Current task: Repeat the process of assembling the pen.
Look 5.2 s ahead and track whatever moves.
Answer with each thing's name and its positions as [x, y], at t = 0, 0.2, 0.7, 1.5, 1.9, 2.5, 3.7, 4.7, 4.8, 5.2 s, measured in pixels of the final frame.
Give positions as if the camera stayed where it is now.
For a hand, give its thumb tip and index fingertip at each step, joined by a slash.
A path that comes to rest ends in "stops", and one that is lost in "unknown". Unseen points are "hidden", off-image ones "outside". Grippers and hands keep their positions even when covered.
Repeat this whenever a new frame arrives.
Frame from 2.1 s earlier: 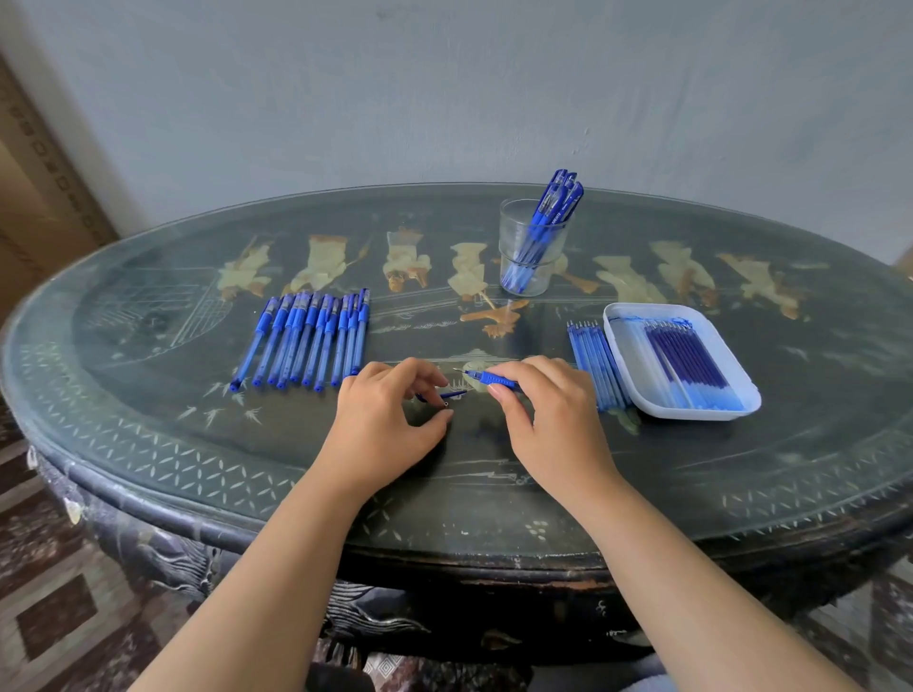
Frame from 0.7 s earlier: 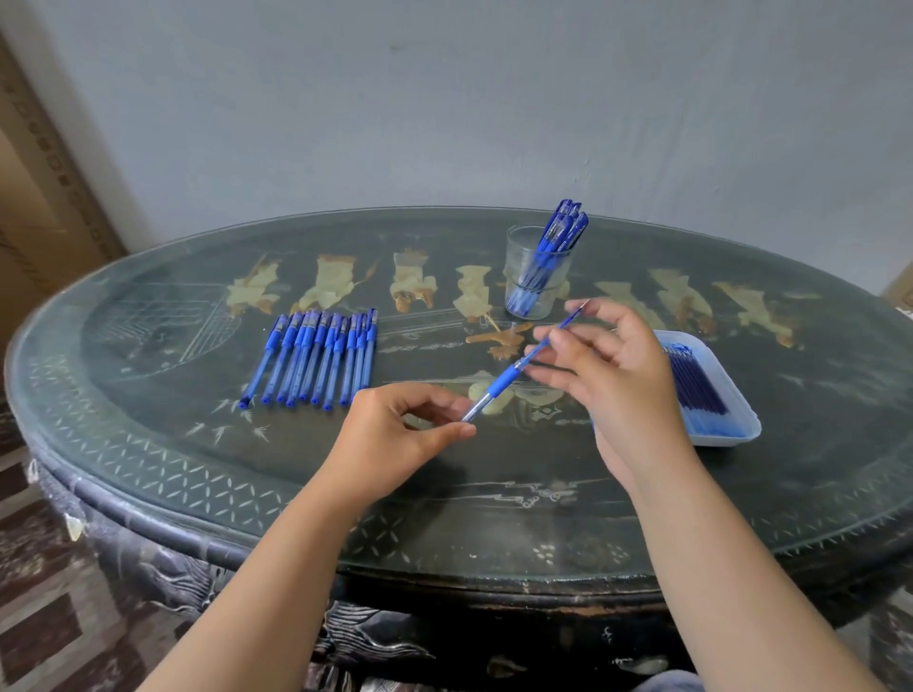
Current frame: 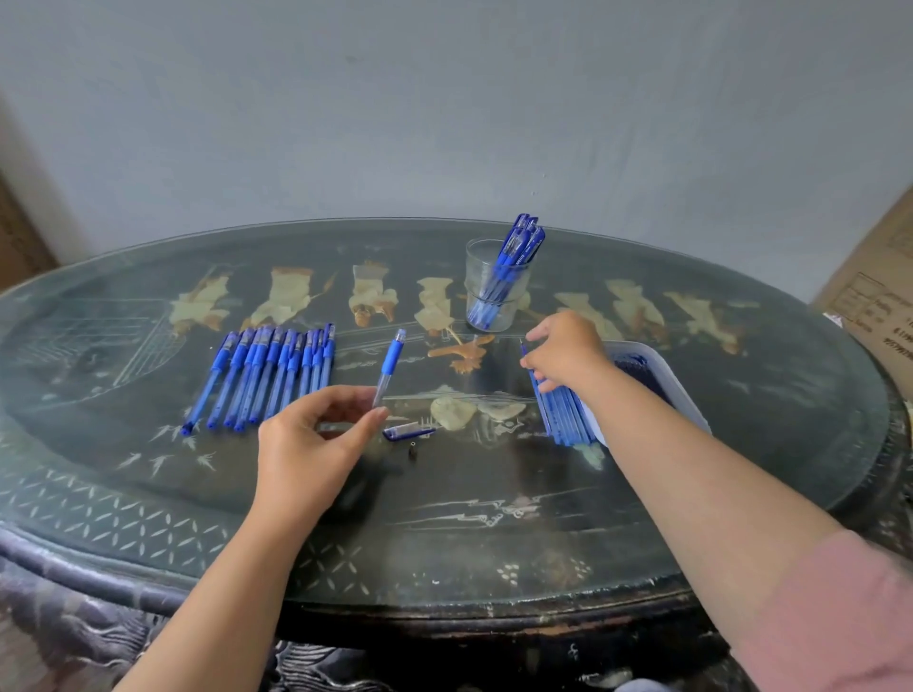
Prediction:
small metal pen tip: [412, 452] [412, 452] [412, 452] [412, 452] [412, 452] [412, 452] [412, 452] [406, 311] [404, 316] [400, 330]
dark blue pen refill: hidden hidden hidden hidden [621, 380] [478, 274] [380, 363] [385, 379] [384, 380] hidden
right hand: [528, 369]/[528, 343] [537, 373]/[534, 355] [545, 378]/[533, 353] [645, 408]/[625, 416] [640, 409]/[630, 411] [461, 302]/[462, 286] [392, 343]/[385, 336] [415, 312]/[407, 307] [407, 318]/[399, 315] [374, 335]/[399, 331]

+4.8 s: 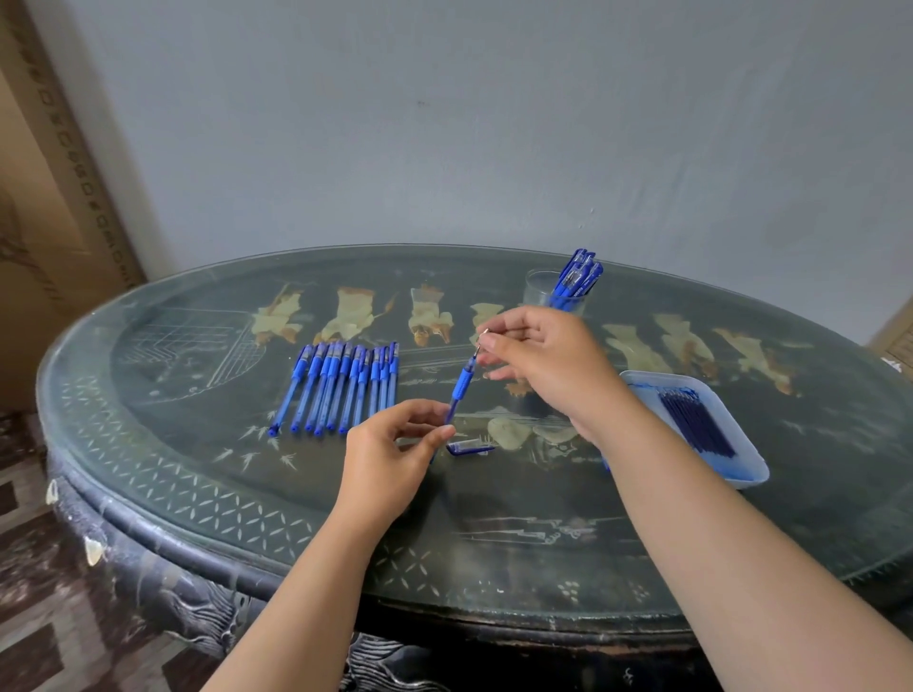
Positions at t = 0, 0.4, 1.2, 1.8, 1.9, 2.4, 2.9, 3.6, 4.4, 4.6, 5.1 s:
pen with blue grip: [451, 408] [452, 408] [453, 410] [451, 408] [450, 409] [439, 402] [446, 405] [447, 403] [455, 390] [507, 331] [551, 276]
clear and blue pen cap: [469, 447] [469, 447] [469, 447] [469, 447] [469, 447] [469, 447] [506, 353] [465, 347] [474, 344] [537, 280] [566, 234]
small metal pen tip: [481, 340] [476, 352] [476, 355] [473, 351] [472, 355] [456, 347] [465, 351] hidden hidden hidden hidden
left hand: [452, 434]/[453, 416] [451, 434]/[451, 418] [451, 435]/[448, 416] [450, 434]/[448, 417] [449, 435]/[447, 417] [439, 427]/[439, 411] [444, 430]/[446, 415] [445, 433]/[445, 418] [447, 425]/[447, 407] [420, 394]/[419, 379] [399, 389]/[403, 376]
right hand: [484, 342]/[478, 339] [453, 355]/[473, 353] [460, 356]/[473, 358] [462, 357]/[476, 357] [465, 354]/[470, 339] [480, 375]/[469, 370] [498, 362]/[494, 355] [456, 362]/[460, 352] [466, 357]/[465, 347] [528, 292]/[536, 268] [566, 238]/[578, 226]

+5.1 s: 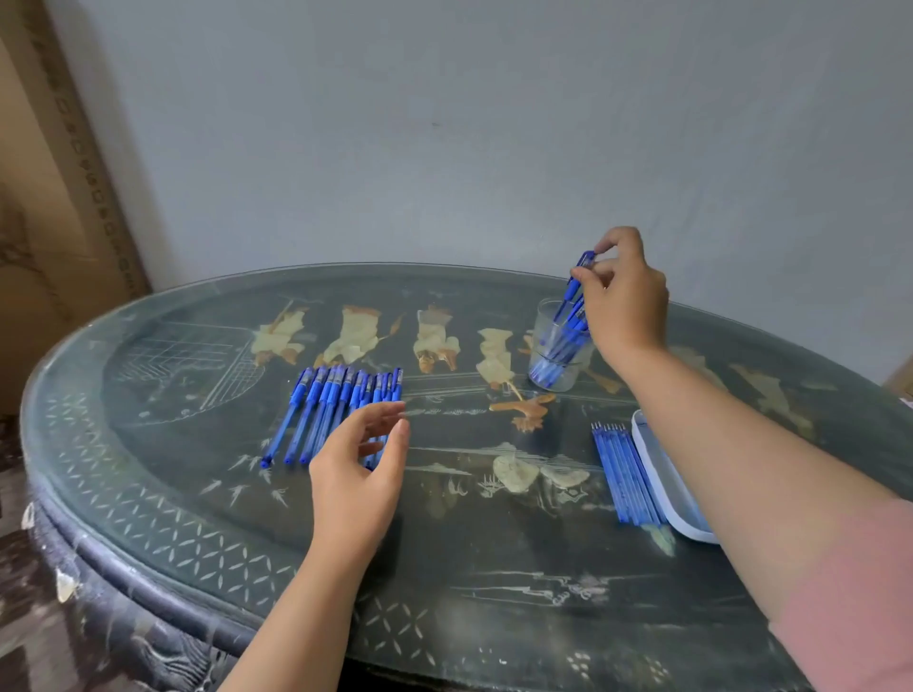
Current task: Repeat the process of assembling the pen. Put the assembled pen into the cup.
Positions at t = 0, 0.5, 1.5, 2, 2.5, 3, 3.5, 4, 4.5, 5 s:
pen with blue grip: [565, 310] [544, 332] stops
clear and blue pen cap: [583, 267] [551, 300] [557, 308] stops
pen with blue grip: [397, 391] [397, 391] [372, 417] [459, 437] [542, 533] [618, 527] [613, 526] [599, 537] stops
clear and blue pen cap: [398, 378] [398, 378] [389, 384] [429, 404] [484, 508] [470, 481] [477, 505] [486, 512] stops
small metal pen tip: hidden hidden hidden hidden hidden [517, 489] [506, 486] [495, 500] [495, 501] [494, 493]
left hand: [401, 426]/[406, 412] [385, 423]/[391, 407] [314, 435]/[311, 407] [421, 453]/[413, 400] [482, 516]/[489, 497] [444, 476]/[458, 507] [463, 508]/[473, 494] [491, 517]/[495, 494] [506, 500]/[494, 501] [509, 512]/[500, 470]
right hand: [583, 271]/[596, 259] [569, 313]/[567, 285] [397, 416]/[404, 431] [490, 445]/[488, 447] [514, 512]/[499, 493] [540, 496]/[527, 492] [535, 496]/[526, 481] [525, 504]/[513, 491] [525, 506]/[511, 490] [528, 500]/[514, 483]

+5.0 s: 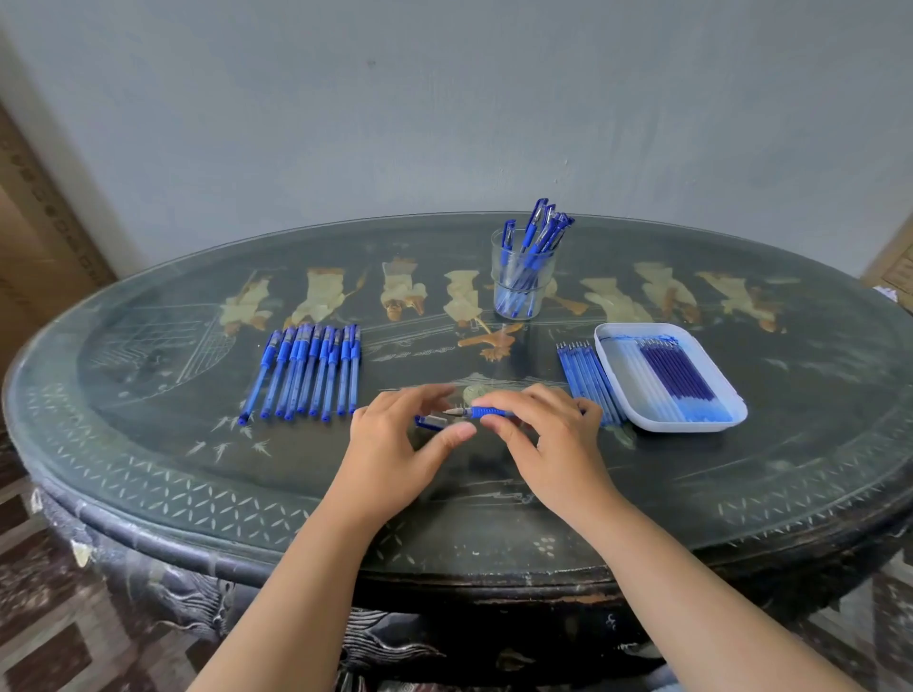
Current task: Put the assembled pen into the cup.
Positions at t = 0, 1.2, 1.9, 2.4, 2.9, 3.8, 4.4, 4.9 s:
pen with blue grip: [515, 417] [520, 411] [520, 411] [490, 409] [482, 422] [391, 366] [397, 370] [399, 370]
small metal pen tip: [455, 412] [415, 402] hidden hidden hidden [428, 434] stops
light blue pen refill: hidden [460, 403] [460, 404] [480, 343] [509, 367] [552, 348] [559, 382] [561, 383]
left hand: [469, 426]/[461, 392] [417, 409]/[408, 406] [427, 437]/[434, 415] [494, 443]/[477, 410] [481, 451]/[477, 431] [400, 384]/[393, 369] [405, 384]/[397, 373] [408, 386]/[401, 372]
right hand: [487, 414]/[475, 402] [493, 409]/[482, 397] [493, 409]/[481, 398] [480, 382]/[479, 368] [541, 338]/[528, 332] [552, 335]/[551, 301] [557, 369]/[551, 346] [569, 371]/[553, 349]

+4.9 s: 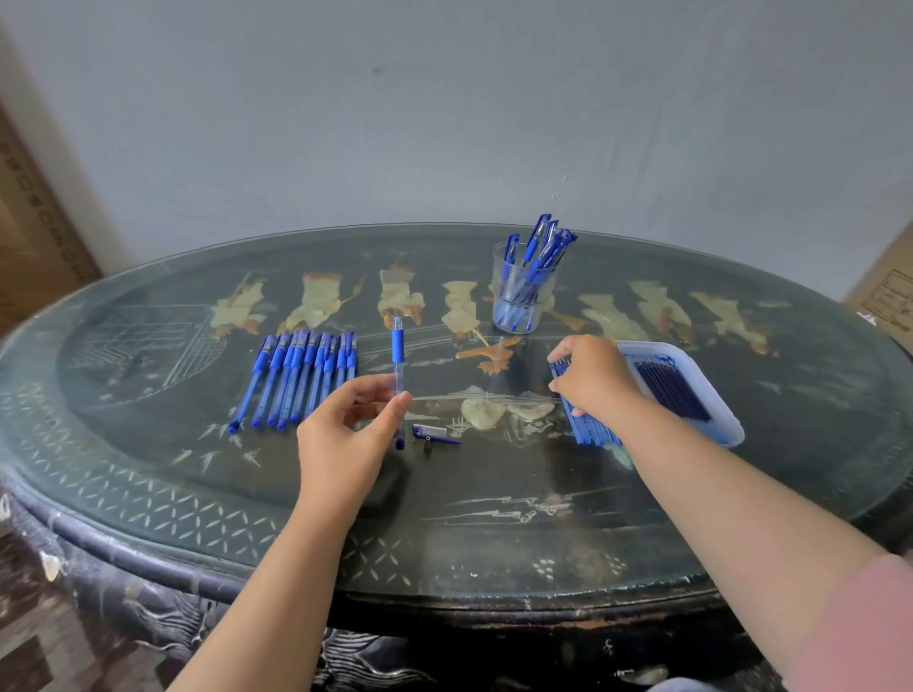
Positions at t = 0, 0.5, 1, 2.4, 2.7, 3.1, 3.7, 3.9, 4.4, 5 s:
pen with blue grip: [399, 382] [401, 384] [405, 386] [419, 391] [420, 392] [420, 393] [420, 393] [419, 393] [414, 388] [404, 383]
light blue pen refill: [565, 401] [539, 414] stops
dark blue pen refill: hidden hidden [652, 382] [482, 316] [475, 279] [474, 270] [468, 265] [468, 266] [435, 293] [405, 371]
left hand: [408, 398]/[401, 384] [412, 401]/[404, 385] [414, 404]/[407, 387] [423, 411]/[421, 394] [424, 411]/[422, 394] [423, 411]/[420, 392] [420, 413]/[418, 393] [420, 413]/[417, 392] [417, 408]/[413, 386] [408, 405]/[404, 382]
right hand: [567, 387]/[551, 365] [675, 399]/[652, 391] [672, 417]/[666, 418] [475, 356]/[473, 343] [461, 310]/[462, 301] [461, 299]/[464, 288] [456, 293]/[459, 282] [459, 294]/[459, 283] [429, 328]/[427, 320] [420, 442]/[421, 434]

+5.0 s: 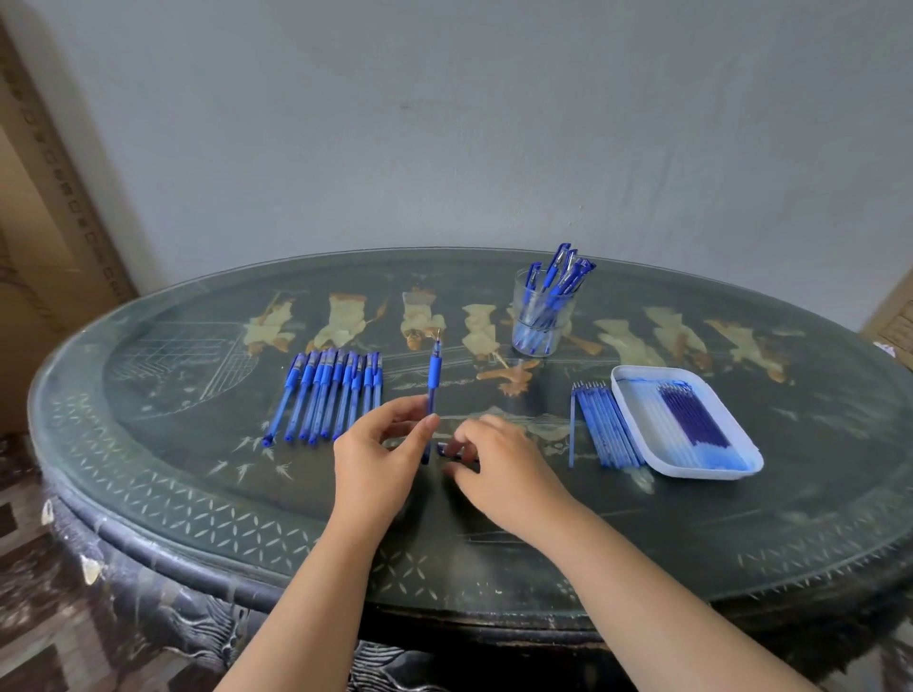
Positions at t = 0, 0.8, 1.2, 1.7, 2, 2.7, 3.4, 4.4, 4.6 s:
clear and blue pen cap: [449, 451] [449, 451] [449, 451] [449, 451] [449, 451] [449, 451] [449, 451] [453, 448] [489, 367]
small metal pen tip: [448, 465] [475, 347] [472, 354] [463, 356] [464, 351] [464, 352] [468, 355] [434, 342] [447, 346]
right hand: [445, 460]/[446, 451] [478, 344]/[465, 304] [476, 351]/[460, 314] [446, 354]/[461, 362] [456, 363]/[458, 365] [459, 346]/[460, 344] [442, 357]/[474, 371] [459, 446]/[442, 427] [483, 371]/[475, 366]

